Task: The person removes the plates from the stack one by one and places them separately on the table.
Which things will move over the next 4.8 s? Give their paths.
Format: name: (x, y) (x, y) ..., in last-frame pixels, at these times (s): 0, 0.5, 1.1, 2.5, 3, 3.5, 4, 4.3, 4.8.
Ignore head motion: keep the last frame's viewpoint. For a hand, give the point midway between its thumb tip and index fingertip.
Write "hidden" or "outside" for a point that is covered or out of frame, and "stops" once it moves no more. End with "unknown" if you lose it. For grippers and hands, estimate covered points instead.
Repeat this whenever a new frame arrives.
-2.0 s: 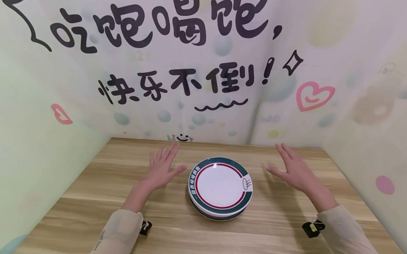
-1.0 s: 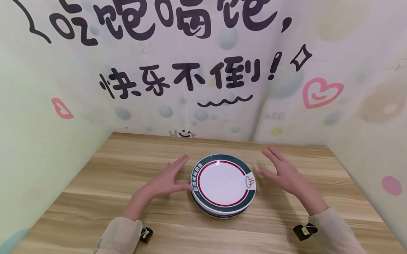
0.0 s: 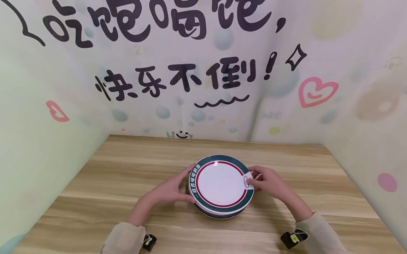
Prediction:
green-rimmed plate with red ring: (221, 183) (224, 183) (228, 176) (248, 151) (253, 148) (256, 146) (258, 146) (259, 148) (256, 154)
right hand: (244, 176) (248, 175) (254, 169) (272, 153) (277, 153) (278, 153) (278, 155) (279, 158) (276, 162)

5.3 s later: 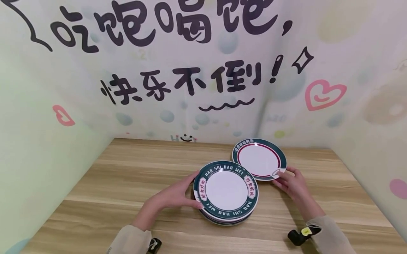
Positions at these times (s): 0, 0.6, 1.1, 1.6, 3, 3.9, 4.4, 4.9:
right hand: (279, 169) (283, 171) (285, 174) (285, 176) (278, 175) (267, 175) (263, 177) (255, 179)

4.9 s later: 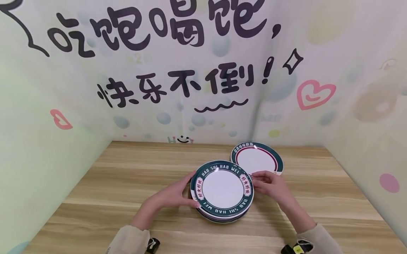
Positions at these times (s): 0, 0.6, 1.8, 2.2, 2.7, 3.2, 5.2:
green-rimmed HAO SHI HAO WEI plate: (222, 188) (222, 188) (229, 189) (232, 189) (234, 188) (237, 185) (282, 160)
right hand: (250, 178) (247, 180) (251, 181) (254, 180) (257, 178) (260, 176) (307, 165)

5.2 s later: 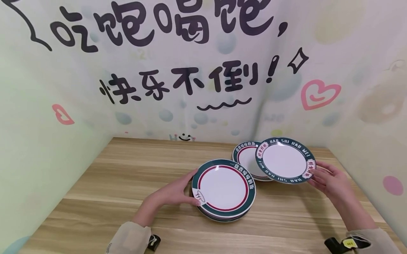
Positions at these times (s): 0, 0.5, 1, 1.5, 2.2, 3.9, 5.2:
green-rimmed HAO SHI HAO WEI plate: (286, 160) (293, 157) (300, 155) (306, 154) (308, 156) (306, 160) (306, 160)

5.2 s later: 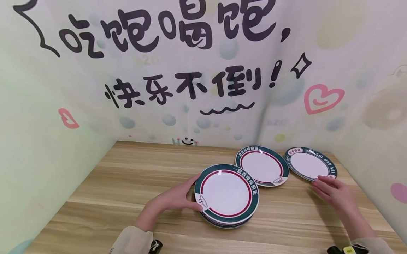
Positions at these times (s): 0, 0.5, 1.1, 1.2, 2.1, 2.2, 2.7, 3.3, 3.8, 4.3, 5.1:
green-rimmed plate with red ring: (226, 193) (226, 193) (226, 193) (226, 193) (226, 193) (226, 193) (226, 193) (227, 193) (228, 193) (234, 193) (265, 186)
right hand: (315, 179) (303, 176) (287, 175) (282, 175) (260, 180) (259, 181) (254, 183) (253, 184) (255, 184) (263, 184) (293, 183)

